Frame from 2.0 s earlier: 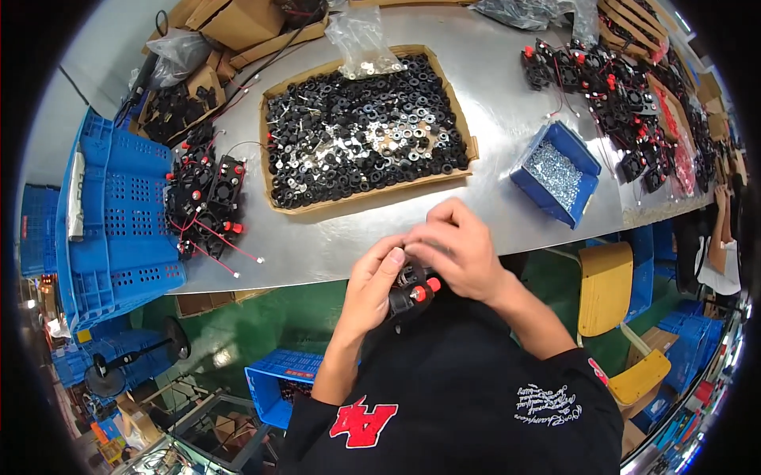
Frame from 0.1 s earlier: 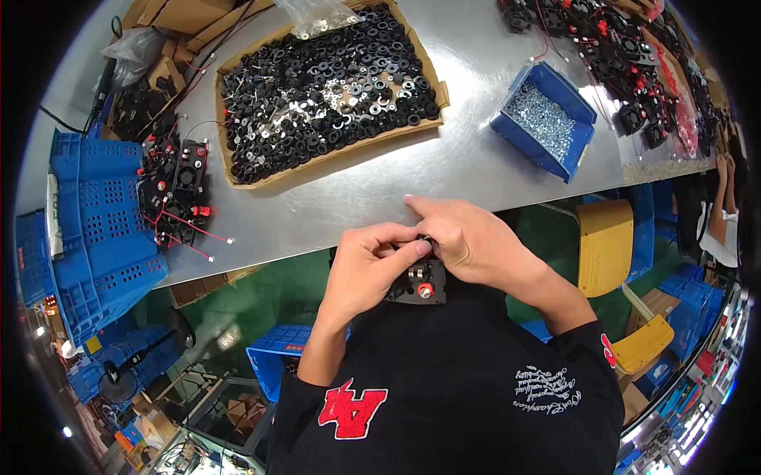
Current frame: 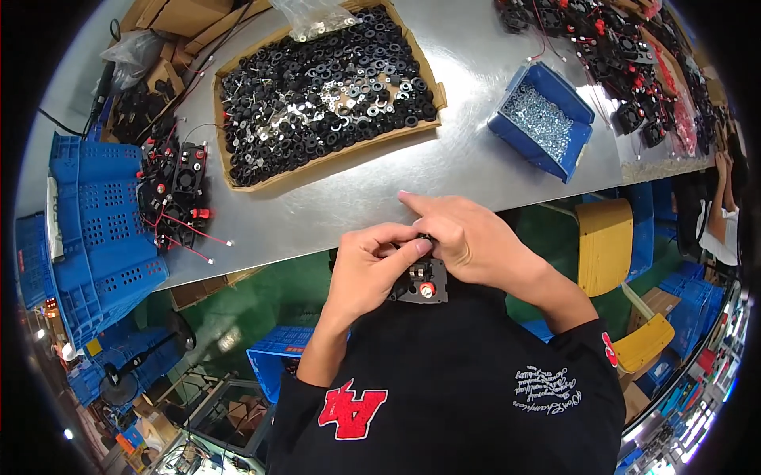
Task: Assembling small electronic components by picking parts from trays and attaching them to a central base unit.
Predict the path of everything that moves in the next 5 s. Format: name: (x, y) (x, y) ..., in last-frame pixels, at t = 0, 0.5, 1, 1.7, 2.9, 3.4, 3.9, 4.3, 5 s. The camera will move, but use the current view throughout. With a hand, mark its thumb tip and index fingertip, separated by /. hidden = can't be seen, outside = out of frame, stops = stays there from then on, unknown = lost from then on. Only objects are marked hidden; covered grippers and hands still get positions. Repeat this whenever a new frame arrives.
black fan panel with red terminal: (420, 281) (409, 274) (406, 232) (419, 236) (352, 241) (360, 229) (388, 228) (383, 225) (372, 227)
black binding post: (424, 241) (423, 229) (459, 213) hidden hidden hidden hidden hidden hidden
small black washer: hidden hidden hidden hidden hidden (381, 188) (399, 222) (394, 220) (381, 223)
left hand: (423, 246)/(423, 241) (414, 232)/(421, 230) (410, 246)/(414, 206) (425, 254)/(420, 208) (358, 249)/(361, 222) (379, 238)/(370, 210) (405, 239)/(394, 207) (401, 236)/(392, 208) (385, 240)/(376, 214)
right hand: (426, 239)/(426, 222) (431, 241)/(432, 216) (460, 221)/(464, 200) (446, 228)/(433, 229) (372, 109)/(377, 103) (395, 194)/(387, 182) (412, 226)/(404, 209) (441, 220)/(441, 213) (546, 117)/(549, 113)

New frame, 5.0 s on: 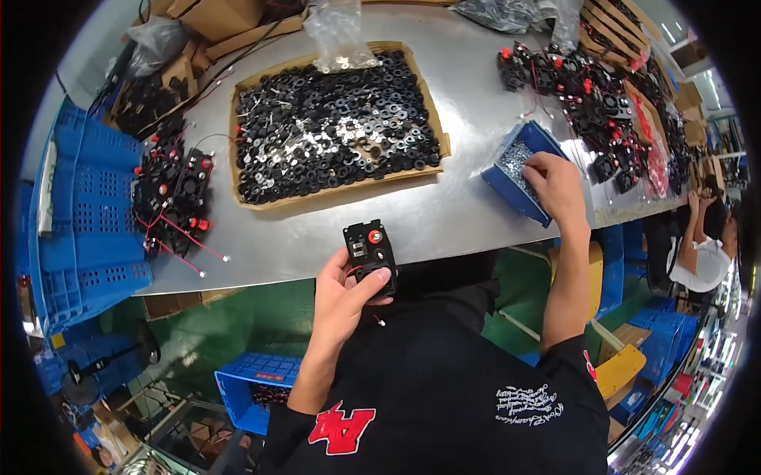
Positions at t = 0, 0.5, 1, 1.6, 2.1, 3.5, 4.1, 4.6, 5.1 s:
black fan panel with red terminal: (371, 258) (379, 263) (376, 273) (370, 256) (367, 260) (379, 241) (376, 247) (389, 254) (395, 253)
small black washer: (380, 254) (389, 260) (385, 270) (378, 253) (376, 255) hidden hidden hidden hidden
silver metal washer: hidden hidden hidden hidden hidden (392, 239) (385, 245) (398, 251) (405, 252)
left hand: (385, 270)/(375, 246) (394, 280)/(385, 250) (393, 289)/(388, 261) (386, 268)/(376, 246) (383, 271)/(376, 249) (394, 256)/(381, 229) (389, 259)/(385, 236) (401, 266)/(393, 242) (410, 273)/(395, 241)
right hand: (531, 168)/(533, 164) (546, 167)/(546, 163) (542, 170)/(540, 162) (311, 140)/(313, 139) (301, 136)/(302, 131) (399, 237)/(397, 234) (523, 175)/(525, 164) (525, 169)/(533, 170) (518, 209)/(513, 201)

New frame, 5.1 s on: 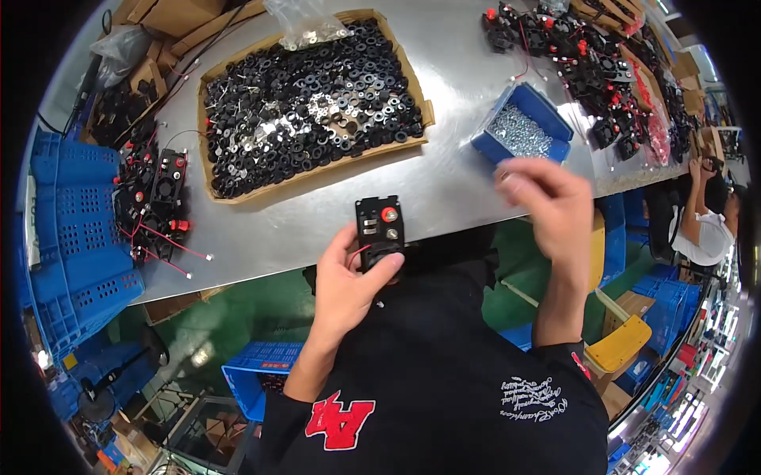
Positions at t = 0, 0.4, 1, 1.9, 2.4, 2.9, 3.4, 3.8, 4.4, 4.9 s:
black fan panel with red terminal: (380, 235) (399, 237) (401, 239) (396, 211) (390, 208) (328, 219) (321, 226) (322, 224) (349, 208) (361, 223)
silver metal washer: (391, 234) hidden hidden hidden (398, 204) hidden hidden hidden hidden hidden
small silver nut: (502, 177) (417, 241) (424, 227) (414, 206) (440, 203) (413, 220) (409, 227) (407, 233) (379, 215) (388, 217)
left hand: (398, 257)/(380, 222) (414, 260)/(394, 227) (413, 252)/(389, 219) (410, 223)/(384, 191) (396, 224)/(396, 198) (301, 226)/(340, 188) (287, 239)/(334, 191) (299, 238)/(329, 188) (373, 234)/(347, 198) (384, 236)/(347, 204)
right hand: (513, 180)/(506, 171) (427, 246)/(423, 235) (427, 236)/(429, 222) (426, 208)/(417, 197) (447, 205)/(436, 195) (423, 229)/(420, 218) (429, 232)/(427, 220) (418, 240)/(412, 234) (396, 225)/(390, 211) (398, 226)/(394, 213)

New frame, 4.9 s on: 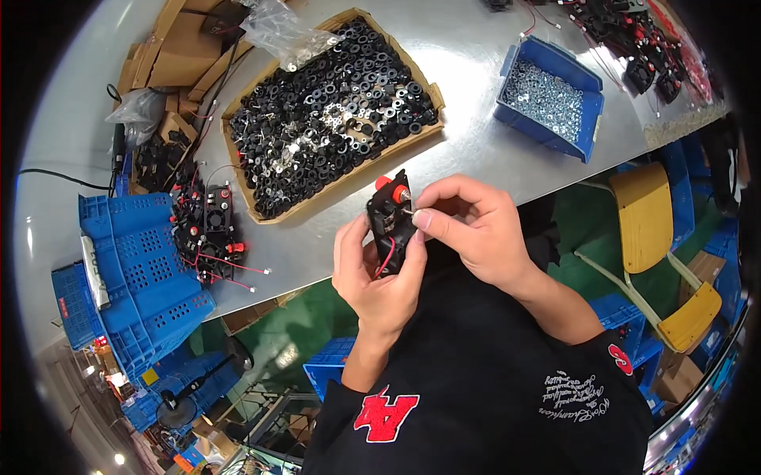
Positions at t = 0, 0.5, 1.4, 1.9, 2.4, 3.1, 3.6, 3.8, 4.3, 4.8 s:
black fan panel with red terminal: (391, 222) (398, 228) (393, 227) (382, 211) (398, 223) (373, 286) (189, 256) (182, 231) (197, 250) (199, 225)
black fan panel with red terminal: hidden hidden hidden hidden hidden hidden hidden hidden (618, 19) (674, 90)
small silver nut: (414, 214) (415, 209) (415, 221) (391, 206) hidden hidden hidden hidden hidden hidden
left hand: (417, 232)/(374, 207) (419, 226)/(380, 205) (412, 231)/(374, 204) (399, 225)/(381, 202) (358, 245)/(389, 212) (345, 303)/(388, 258) (204, 256)/(195, 257) (188, 232)/(171, 239) (207, 251)/(194, 249) (225, 218)/(205, 201)
right hand: (425, 221)/(420, 208) (432, 215)/(427, 201) (421, 230)/(423, 204) (430, 236)/(434, 213) (414, 400)/(394, 387) (448, 351)/(439, 339) (553, 228)/(553, 219) (624, 66)/(630, 62) (602, 10)/(612, 7) (687, 110)/(687, 91)

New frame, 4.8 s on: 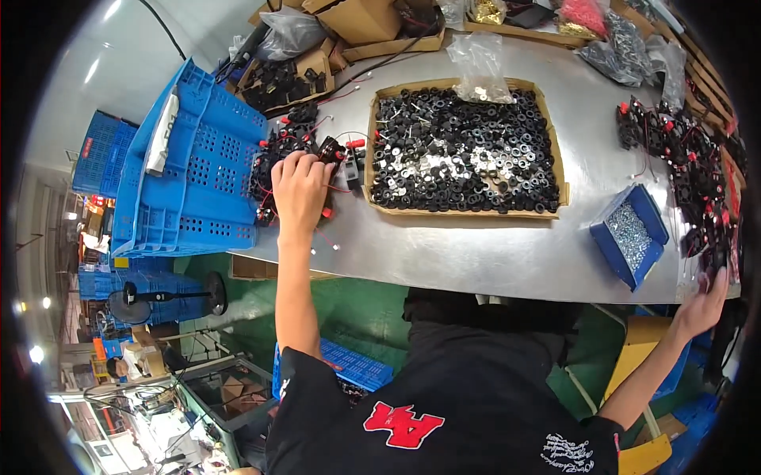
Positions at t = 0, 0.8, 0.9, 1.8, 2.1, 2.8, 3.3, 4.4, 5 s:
black fan panel with red terminal: (300, 164) (370, 216) (378, 222) (465, 278) (297, 199) (275, 204) stops
black fan panel with red terminal: (713, 261) (647, 287) (641, 285) (585, 288) (560, 279) (522, 287) (429, 300) (451, 319) (433, 325)
black binding post: hidden hidden hidden hidden hidden hidden hidden (453, 279) (447, 294)
left hand: (328, 174)/(323, 148) (361, 218)/(385, 212) (367, 222)/(394, 219) (440, 270)/(446, 244) (285, 194)/(297, 194) (521, 320)/(491, 255) (410, 273)/(444, 271) (450, 281)/(468, 269) (437, 285)/(458, 290)
right hand: (716, 280)/(722, 265) (658, 319)/(657, 291) (651, 316)/(650, 288) (600, 311)/(601, 289) (589, 299)/(567, 290) (532, 320)/(521, 297) (494, 188)/(498, 184) (469, 273)/(465, 260) (490, 174)/(481, 165)

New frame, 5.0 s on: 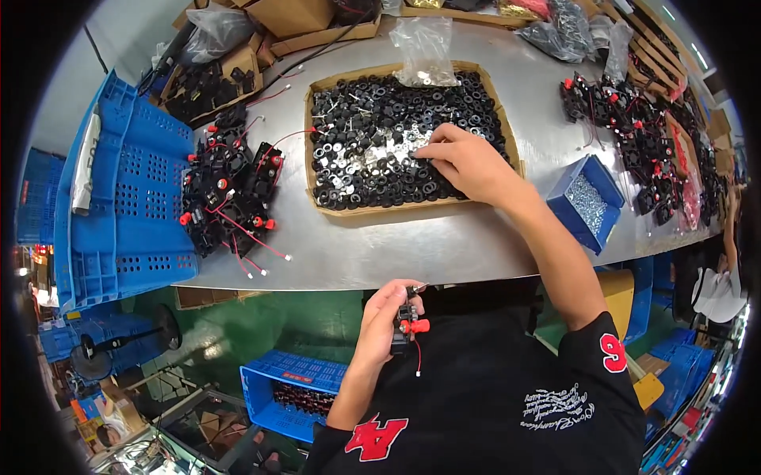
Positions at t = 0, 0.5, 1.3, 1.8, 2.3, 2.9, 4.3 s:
black fan panel with red terminal: (405, 325) (406, 320) (409, 317) (408, 311) (408, 306) (410, 308) (422, 317)
black binding post: (413, 291) (412, 287) (412, 284) (412, 279) (412, 276) (413, 277) (435, 278)
left hand: (402, 284)/(422, 285) (405, 285)/(422, 280) (405, 281)/(420, 275) (404, 276)/(419, 270) (404, 273)/(420, 269) (406, 273)/(423, 268) (422, 277)/(439, 268)
right hand: (439, 159)/(428, 151) (459, 132)/(455, 123) (446, 152)/(443, 138) (486, 154)/(488, 140) (474, 148)/(468, 133) (462, 168)/(457, 158) (458, 273)/(453, 256)

